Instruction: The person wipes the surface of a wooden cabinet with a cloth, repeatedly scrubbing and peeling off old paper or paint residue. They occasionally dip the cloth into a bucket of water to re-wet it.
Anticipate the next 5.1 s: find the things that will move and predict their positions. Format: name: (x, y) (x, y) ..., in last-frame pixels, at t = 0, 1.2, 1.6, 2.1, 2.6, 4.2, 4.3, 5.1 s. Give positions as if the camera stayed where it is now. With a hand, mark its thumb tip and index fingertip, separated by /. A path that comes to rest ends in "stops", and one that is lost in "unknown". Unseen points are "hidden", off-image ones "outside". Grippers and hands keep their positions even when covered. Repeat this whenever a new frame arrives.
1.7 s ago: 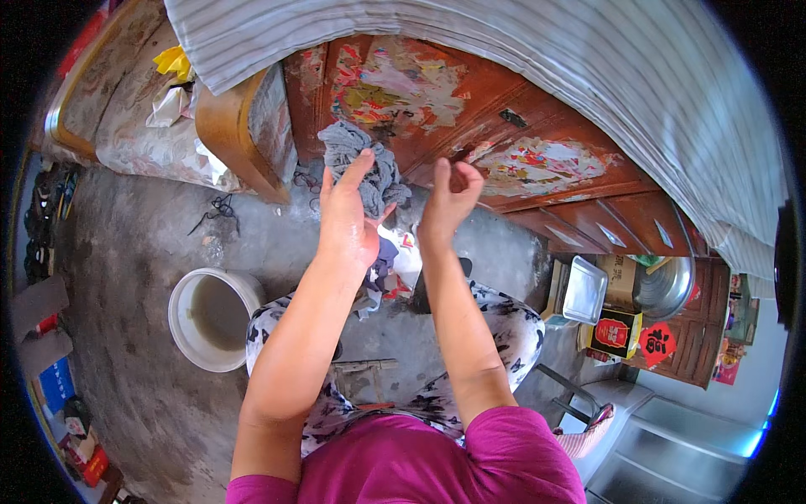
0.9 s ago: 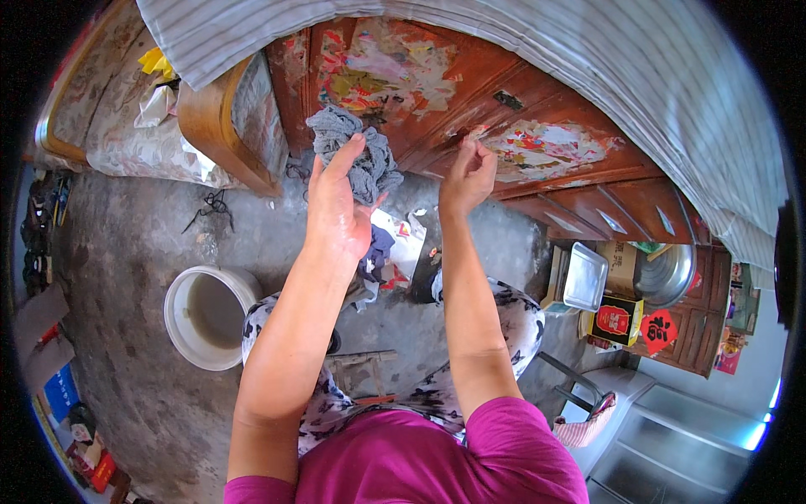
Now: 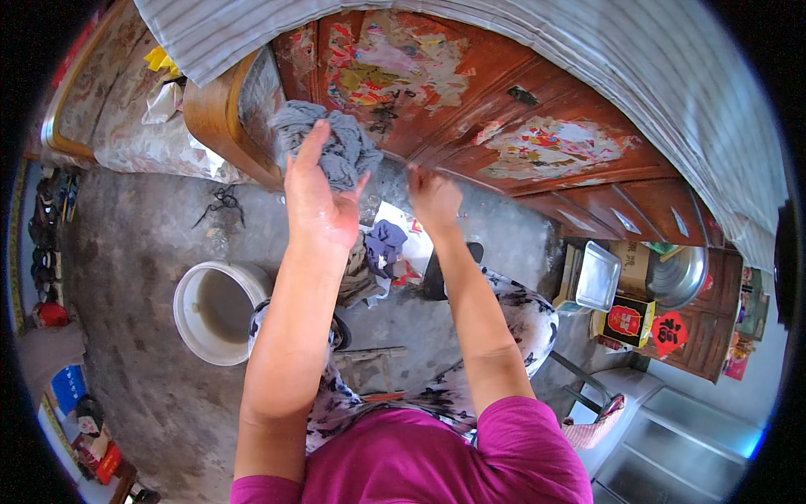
gray cleaning cloth: (327, 144) (416, 165) (374, 53) (351, 149) (383, 158) (340, 141) (329, 138) (326, 158)
left hand: (321, 124)/(325, 123) (305, 132)/(307, 123) (269, 140)/(273, 134) (257, 152)/(256, 142) (260, 149)/(263, 144) (258, 152)/(259, 144) (254, 153)/(256, 145) (235, 164)/(238, 158)
right hand: (409, 178)/(420, 172) (390, 171)/(377, 162) (380, 77)/(359, 63) (333, 164)/(321, 155) (383, 170)/(369, 161) (330, 160)/(320, 154) (329, 158)/(318, 152) (318, 178)/(314, 172)

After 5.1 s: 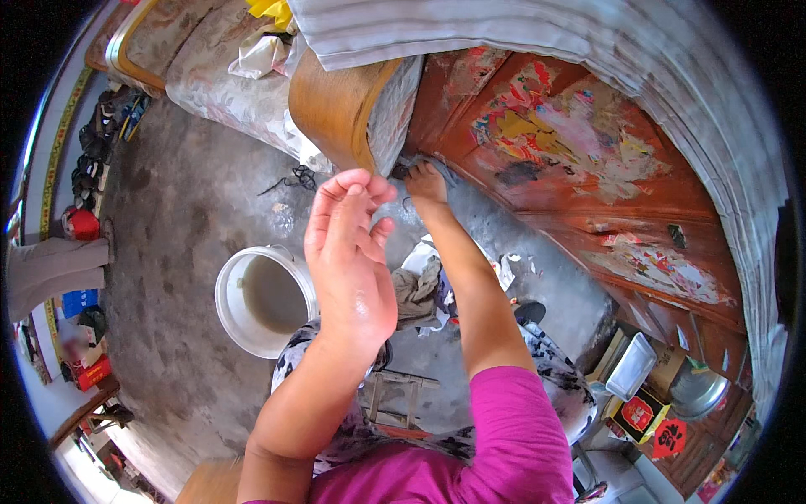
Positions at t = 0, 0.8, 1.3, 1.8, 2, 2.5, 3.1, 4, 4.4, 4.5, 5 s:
gray cleaning cloth: (426, 168) (411, 159) (419, 144) (471, 48) (423, 104) (472, 217) (454, 166) (425, 97) (468, 43) (430, 83) (472, 102)
left hand: (350, 186)/(353, 176) (369, 193)/(374, 173) (383, 196)/(386, 177) (347, 183)/(349, 169) (349, 188)/(352, 173) (479, 211)/(460, 175) (487, 36)/outside (437, 113)/(428, 85) (472, 57)/(452, 25) (445, 105)/(433, 78) (454, 88)/(435, 62)
right hand: (411, 186)/(408, 178) (420, 150)/(410, 144) (421, 140)/(408, 135) (470, 61)/(486, 21) (417, 131)/(424, 110) (460, 233)/(475, 200) (541, 311)/(536, 295) (547, 319)/(544, 305) (548, 319)/(546, 305) stops

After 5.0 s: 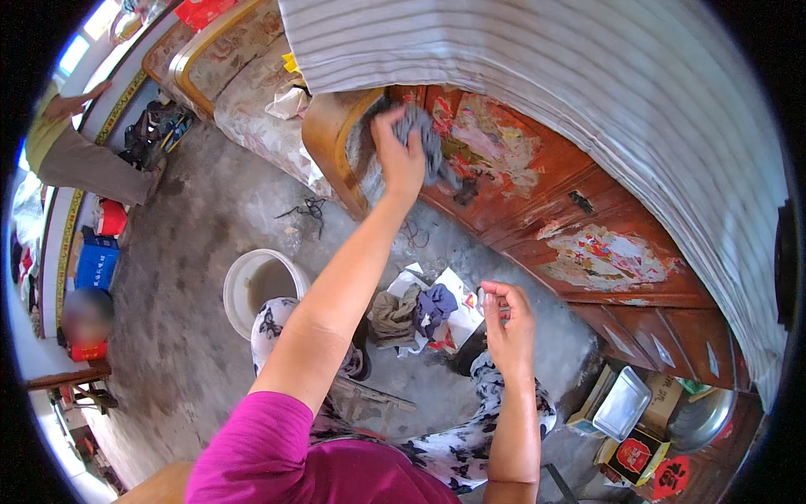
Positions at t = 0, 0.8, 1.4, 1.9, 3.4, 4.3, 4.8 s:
gray cleaning cloth: (422, 141) (455, 130) (519, 168) (523, 175) (527, 244) (506, 251) (500, 251)
left hand: (410, 132)/(395, 114) (448, 124)/(436, 104) (512, 179)/(522, 158) (518, 181)/(521, 163) (520, 251)/(523, 233) (516, 234)/(510, 217) (513, 233)/(508, 213)
right hand: (486, 297)/(484, 286) (498, 303)/(497, 291) (507, 309)/(509, 298) (521, 312)/(522, 302) (548, 305)/(547, 295) (525, 233)/(521, 231) (529, 229)/(529, 230)

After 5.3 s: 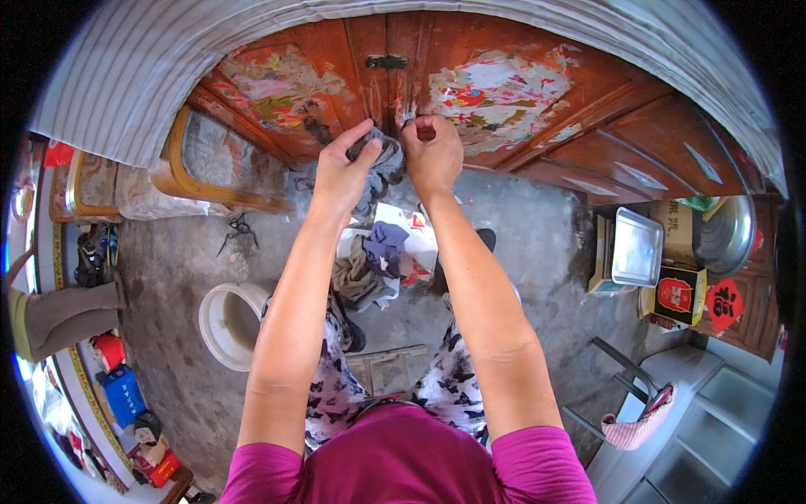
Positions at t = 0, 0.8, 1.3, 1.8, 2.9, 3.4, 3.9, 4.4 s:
right hand: (413, 125)/(419, 126) (417, 125)/(419, 129) (414, 111)/(417, 116) (438, 91)/(457, 86) (454, 103)/(455, 98) (453, 102)/(465, 92) (457, 95)/(467, 86) (458, 103)/(462, 104)

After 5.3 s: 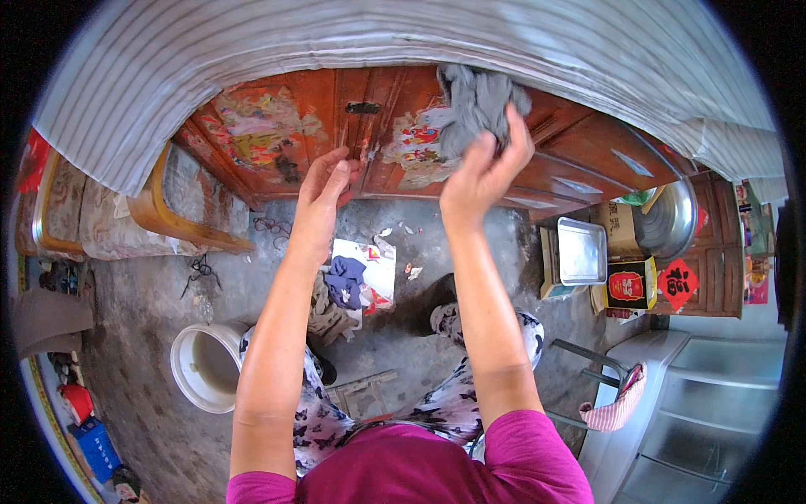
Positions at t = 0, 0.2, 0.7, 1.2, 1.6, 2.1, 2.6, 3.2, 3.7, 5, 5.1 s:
gray cleaning cloth: (479, 107) (459, 113) (368, 205) (346, 194) (348, 197) (348, 198) (347, 198) (347, 197) (345, 196) (331, 197) (331, 197)
left hand: (343, 162)/(348, 153) (340, 160)/(346, 155) (367, 180)/(365, 176) (341, 175)/(336, 164) (344, 178)/(337, 165) (343, 180)/(335, 166) (343, 181)/(334, 166) (342, 181)/(333, 165) (340, 179)/(332, 163) (329, 180)/(320, 166) (328, 179)/(320, 166)
right hand: (464, 132)/(489, 116) (427, 131)/(443, 113) (380, 230)/(384, 186) (429, 120)/(455, 116) (433, 119)/(457, 112) (431, 115)/(457, 110) (428, 116)/(455, 112) (431, 114)/(455, 109) (430, 116)/(444, 119) (448, 148)/(462, 134) (451, 142)/(465, 127)

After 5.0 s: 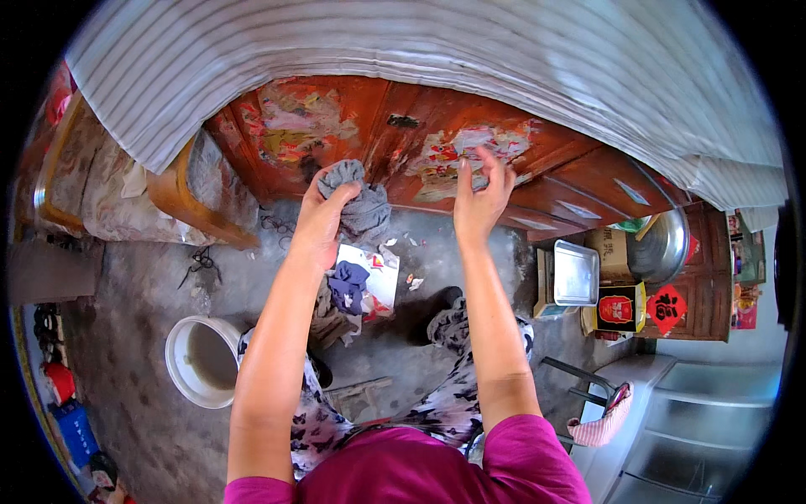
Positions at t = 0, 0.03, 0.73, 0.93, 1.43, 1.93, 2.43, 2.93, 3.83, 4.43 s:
right hand: (468, 165)/(482, 154) (472, 160)/(486, 148) (478, 147)/(488, 140) (490, 136)/(499, 134) (492, 136)/(496, 138) (445, 150)/(466, 155) (446, 152)/(451, 160) (444, 146)/(445, 156) (461, 143)/(457, 150) (477, 146)/(486, 155)

